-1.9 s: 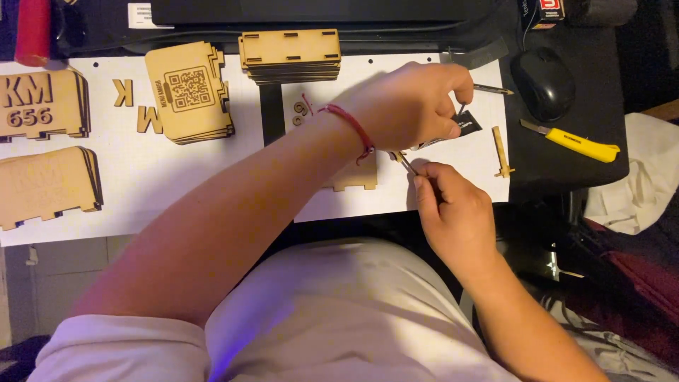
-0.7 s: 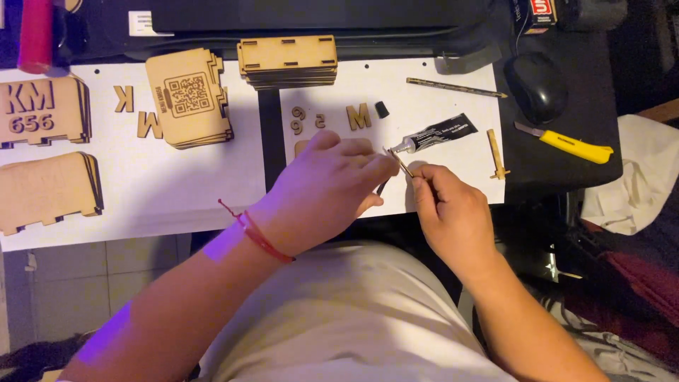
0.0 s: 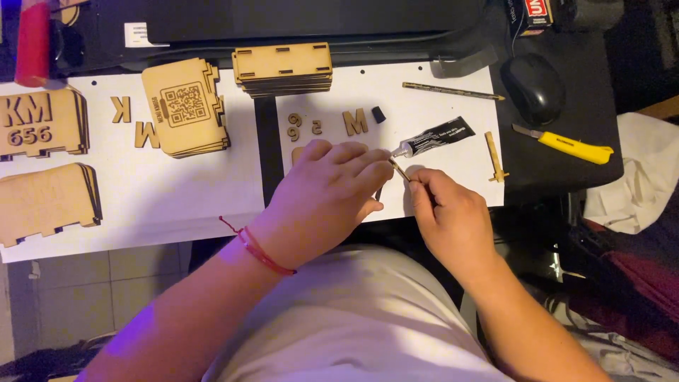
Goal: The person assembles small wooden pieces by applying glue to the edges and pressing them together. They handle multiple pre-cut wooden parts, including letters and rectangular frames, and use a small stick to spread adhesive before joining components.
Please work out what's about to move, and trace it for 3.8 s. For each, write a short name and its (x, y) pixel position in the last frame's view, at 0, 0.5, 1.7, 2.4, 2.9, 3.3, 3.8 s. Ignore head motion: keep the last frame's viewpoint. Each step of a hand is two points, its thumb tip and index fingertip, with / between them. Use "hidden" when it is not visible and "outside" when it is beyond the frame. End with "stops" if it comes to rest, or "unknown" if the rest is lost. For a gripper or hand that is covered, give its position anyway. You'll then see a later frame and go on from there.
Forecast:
wooden letter K: (379, 192) (377, 197) (380, 189) (406, 183) stops
thin wooden glue stick: (401, 172) (401, 171) (430, 142) (437, 190) (430, 192) (429, 192) (430, 199)
left hand: (372, 210)/(386, 177) (374, 215)/(380, 185) (378, 212)/(380, 181) (397, 216)/(397, 167) (392, 216)/(387, 172) (385, 207)/(389, 171) (388, 207)/(391, 166)
right hand: (418, 188)/(412, 177) (418, 185)/(411, 175) (445, 151)/(436, 157) (466, 205)/(464, 194) (462, 209)/(452, 198) (456, 208)/(446, 203) (456, 219)/(454, 206)

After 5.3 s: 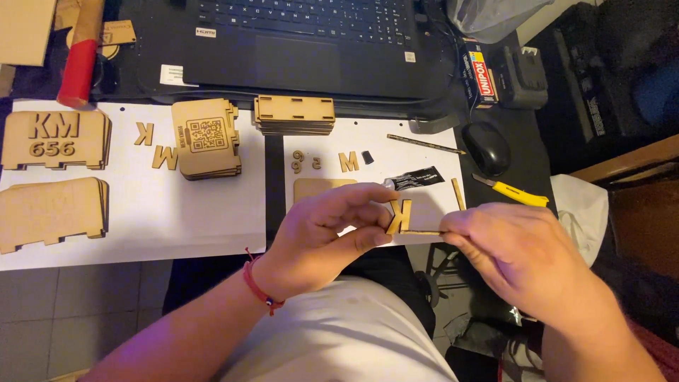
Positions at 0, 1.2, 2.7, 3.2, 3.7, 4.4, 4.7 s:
wooden letter K: (400, 216) (399, 222) (399, 229) (396, 228) (372, 184) (376, 209) (374, 210)
thin wooden glue stick: (425, 232) (419, 241) (423, 230) (420, 207) (452, 169) (402, 194) (404, 194)
left hand: (388, 237)/(395, 195) (388, 246)/(395, 205) (385, 246)/(394, 212) (383, 245)/(389, 210) (363, 209)/(365, 173) (370, 218)/(378, 191) (368, 221)/(379, 193)
right hand: (451, 241)/(448, 232) (440, 250)/(445, 238) (443, 231)/(446, 224) (444, 213)/(446, 210) (469, 186)/(464, 186) (412, 198)/(415, 205) (411, 197)/(414, 204)

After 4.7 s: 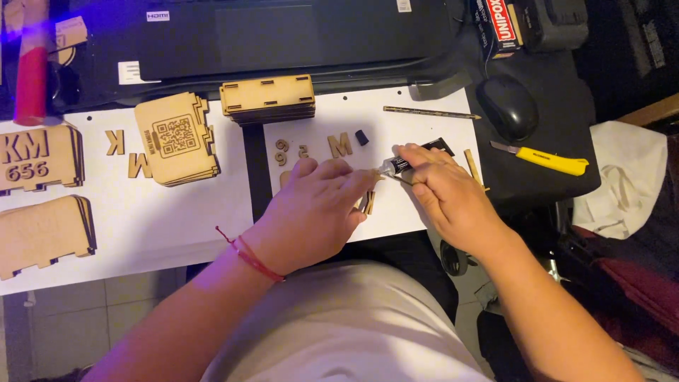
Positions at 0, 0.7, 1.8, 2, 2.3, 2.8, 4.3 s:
wooden letter K: (368, 202) (368, 209) (368, 210) (370, 209) (368, 207) (428, 153) (422, 158)
thin wooden glue stick: (402, 180) (395, 182) (402, 178) (402, 178) (413, 186) (388, 212) (386, 191)
left hand: (362, 214)/(371, 183) (361, 219)/(366, 186) (364, 222)/(367, 188) (364, 222)/(371, 186) (363, 219)/(368, 185) (418, 163)/(415, 146) (417, 162)/(411, 152)
right hand: (410, 184)/(415, 190) (406, 187)/(412, 190) (412, 187)/(414, 193) (411, 186)/(415, 193) (420, 195)/(423, 201) (405, 225)/(403, 227) (401, 197)/(395, 207)

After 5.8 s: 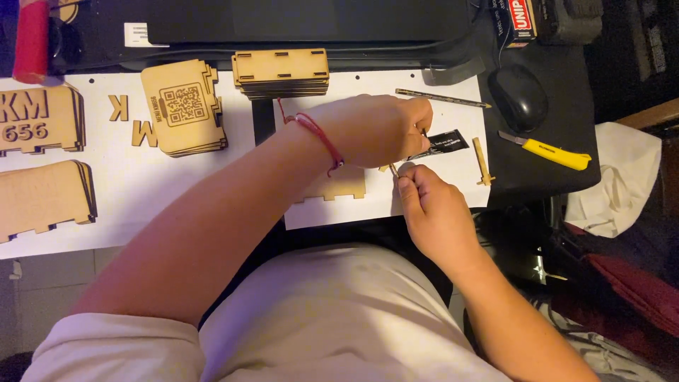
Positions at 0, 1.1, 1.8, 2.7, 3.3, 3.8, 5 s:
wooden letter K: (425, 136) (426, 138) (413, 129) (399, 179) (400, 191) (400, 199) (413, 205)
thin wooden glue stick: (395, 172) (394, 171) (452, 172) (430, 180) (441, 180) (440, 190) (444, 185)
left hand: (420, 146)/(410, 138) (422, 141)/(413, 139) (405, 147)/(415, 121) (383, 200)/(389, 164) (377, 211)/(393, 163) (379, 215)/(399, 172) (388, 219)/(413, 176)
right hand: (409, 178)/(402, 190) (405, 181)/(404, 187) (464, 190)/(459, 189) (449, 194)/(454, 199) (468, 195)/(475, 188) (469, 203)/(473, 189) (474, 202)/(479, 190)

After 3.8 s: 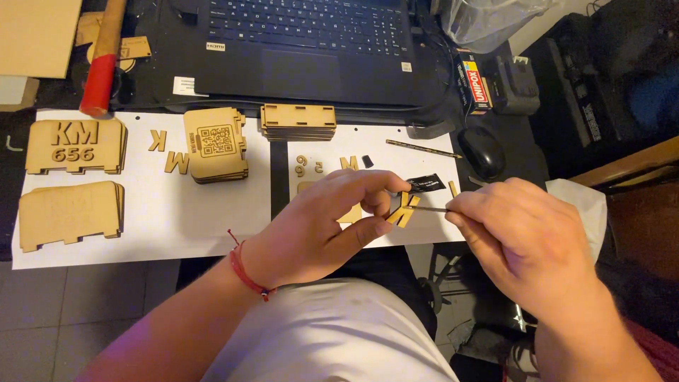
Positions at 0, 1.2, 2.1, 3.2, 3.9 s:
wooden letter K: (403, 209) (412, 214) (415, 217) (417, 220) (420, 224)
thin wooden glue stick: (429, 208) (432, 206) (432, 224) (441, 231) (448, 215)
left hand: (389, 220)/(402, 191) (394, 224)/(411, 194) (399, 230)/(413, 197) (400, 235)/(415, 200) (402, 242)/(419, 209)
right hand: (450, 217)/(452, 208) (454, 217)/(456, 209) (454, 228)/(456, 224) (461, 234)/(462, 228) (463, 222)/(465, 218)

